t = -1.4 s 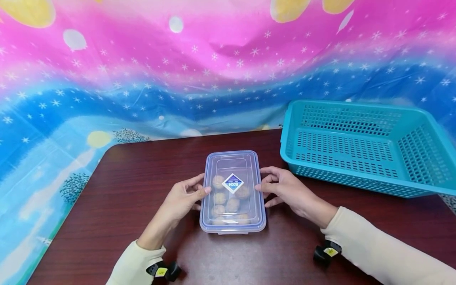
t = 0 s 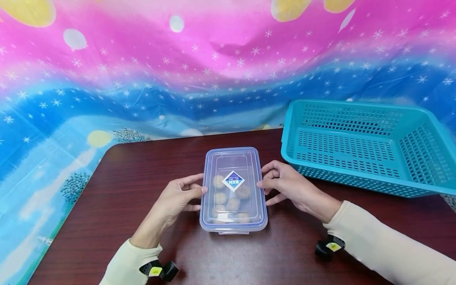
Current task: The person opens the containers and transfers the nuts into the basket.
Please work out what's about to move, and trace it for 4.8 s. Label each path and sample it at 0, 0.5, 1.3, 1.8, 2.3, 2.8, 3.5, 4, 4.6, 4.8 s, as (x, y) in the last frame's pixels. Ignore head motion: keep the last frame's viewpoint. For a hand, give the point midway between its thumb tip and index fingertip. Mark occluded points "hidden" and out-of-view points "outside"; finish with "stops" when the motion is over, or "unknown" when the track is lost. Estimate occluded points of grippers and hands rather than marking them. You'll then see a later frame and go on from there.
clear plastic lid with blue rim: (233, 187) (233, 184) (233, 174) (232, 165) (233, 157) (236, 174) (233, 181) (212, 185) (181, 181) (173, 182)
left hand: (208, 183) (207, 179) (206, 177) (203, 173) (203, 172) (203, 173) (200, 174) (182, 178) (155, 175) (148, 175)
right hand: (261, 177) (261, 174) (260, 168) (263, 165) (265, 163) (268, 167) (264, 168) (242, 166) (211, 162) (202, 163)

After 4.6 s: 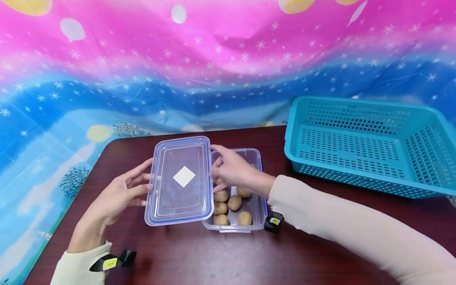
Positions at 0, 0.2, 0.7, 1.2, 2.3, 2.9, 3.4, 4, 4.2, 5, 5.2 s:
clear plastic lid with blue rim: (182, 179) (174, 180) (165, 181) (162, 187) (164, 191) stops
left hand: (155, 172) (148, 172) (140, 174) (141, 183) (144, 187) (152, 171) (192, 175) (215, 191) (217, 196) (221, 200) (221, 200)
right hand: (212, 159) (203, 160) (193, 162) (187, 174) (188, 182) (191, 166) (209, 168) (223, 174) (224, 176) (219, 180) (218, 180)

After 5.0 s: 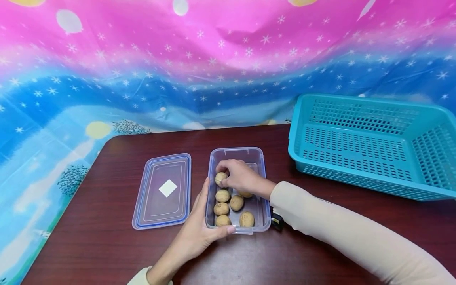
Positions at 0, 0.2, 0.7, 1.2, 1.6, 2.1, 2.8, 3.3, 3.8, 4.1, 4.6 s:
light brown walnut: (222, 179) (221, 179) (225, 172) (242, 154) (266, 133) (305, 110) (314, 125) (311, 131) (309, 136) stops
right hand: (220, 180) (220, 180) (224, 172) (240, 154) (264, 133) (305, 109) (313, 124) (312, 131) (313, 134) (313, 132) (310, 112)

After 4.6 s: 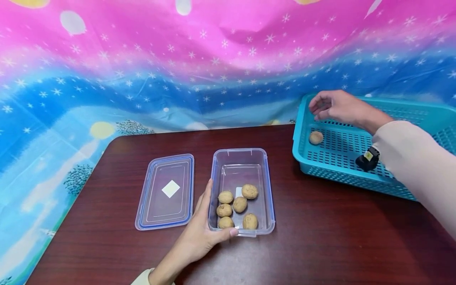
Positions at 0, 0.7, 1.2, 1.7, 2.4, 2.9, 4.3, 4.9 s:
light brown walnut: (225, 197) (225, 197) (225, 197) (225, 197) (224, 197) (224, 197) (243, 162) (289, 126)
right hand: (315, 113) (289, 124) (259, 154) (236, 174) (226, 194) (228, 198) (244, 165) (288, 126)

